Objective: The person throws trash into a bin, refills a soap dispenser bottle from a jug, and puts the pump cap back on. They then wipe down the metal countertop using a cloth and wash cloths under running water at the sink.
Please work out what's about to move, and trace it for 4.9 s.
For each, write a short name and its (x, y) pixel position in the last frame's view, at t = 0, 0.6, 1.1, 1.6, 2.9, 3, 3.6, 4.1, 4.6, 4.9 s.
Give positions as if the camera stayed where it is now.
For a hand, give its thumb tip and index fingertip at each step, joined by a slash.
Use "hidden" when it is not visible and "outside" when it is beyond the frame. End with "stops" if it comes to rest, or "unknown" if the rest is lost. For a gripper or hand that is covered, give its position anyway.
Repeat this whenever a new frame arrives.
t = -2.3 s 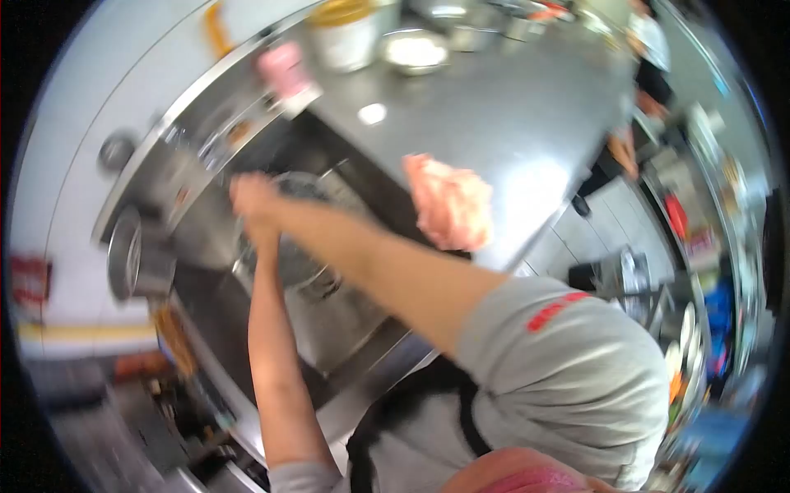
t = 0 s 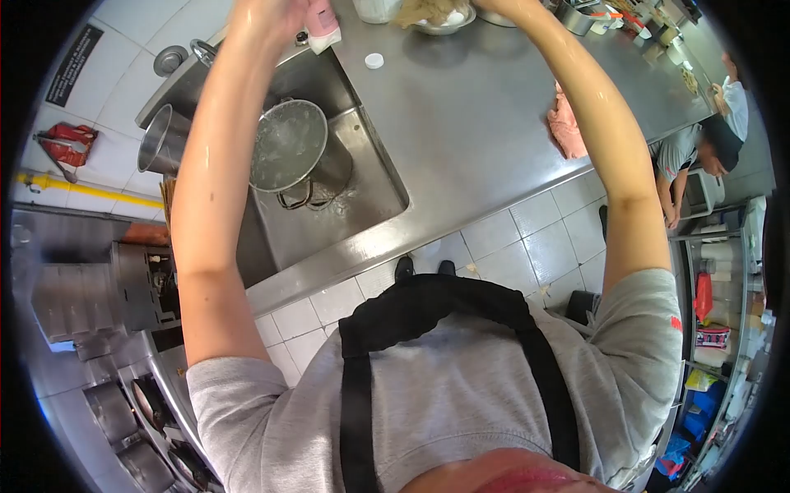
tan cloth: (431, 12) (427, 103) (394, 48) hidden (418, 129) (421, 132) (429, 135) stops
pink cloth: (565, 126) (565, 126) (565, 126) (565, 126) (565, 114) (556, 104) (254, 62) (277, 27) (255, 44) (246, 59)
left hand: outside (375, 84)/(384, 89) outside unknown
right hand: outside (440, 156)/(439, 140) outside unknown

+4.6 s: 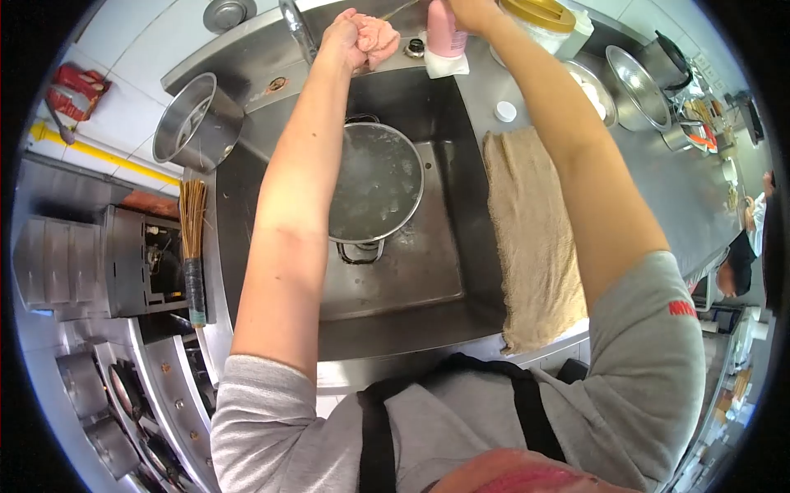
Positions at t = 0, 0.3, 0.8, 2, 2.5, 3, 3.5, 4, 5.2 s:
pink cloth: (375, 39) (357, 56) (321, 72) (335, 149) (321, 138) (317, 111) (293, 110) (320, 132) (302, 120)
left hand: (354, 16)/(351, 5) (349, 26)/(351, 18) (318, 43)/(328, 47) (338, 106)/(342, 94) (318, 67)/(325, 69) (308, 79)/(324, 85) (262, 84)/(296, 71) (326, 82)/(333, 85) (312, 57)/(320, 63)
right hand: outside outside (324, 47)/(326, 43) (332, 86)/(343, 82) (306, 71)/(309, 76) (290, 65)/(294, 65) (307, 57)/(314, 52) (304, 41)/(299, 48) (322, 59)/(309, 70)

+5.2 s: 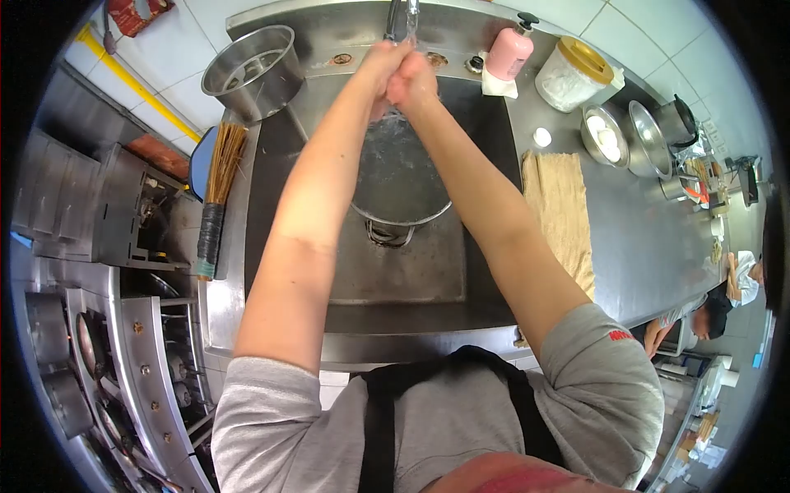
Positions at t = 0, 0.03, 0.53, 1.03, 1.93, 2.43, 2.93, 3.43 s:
pink cloth: (391, 92) (389, 97) (405, 99) (395, 93) (394, 72) (398, 69) (407, 102) (394, 91)
left hand: (405, 43)/(410, 51) (398, 49)/(403, 58) (407, 80)/(414, 81) (400, 61)/(406, 61) (370, 47)/(395, 77) (426, 75)/(423, 72) (425, 121)/(407, 103) (413, 87)/(407, 89)
right hand: (412, 48)/(395, 53) (408, 43)/(394, 50) (393, 54)/(396, 57) (391, 66)/(389, 62) (410, 37)/(400, 38) (385, 51)/(377, 51) (400, 80)/(400, 93) (415, 16)/(408, 10)

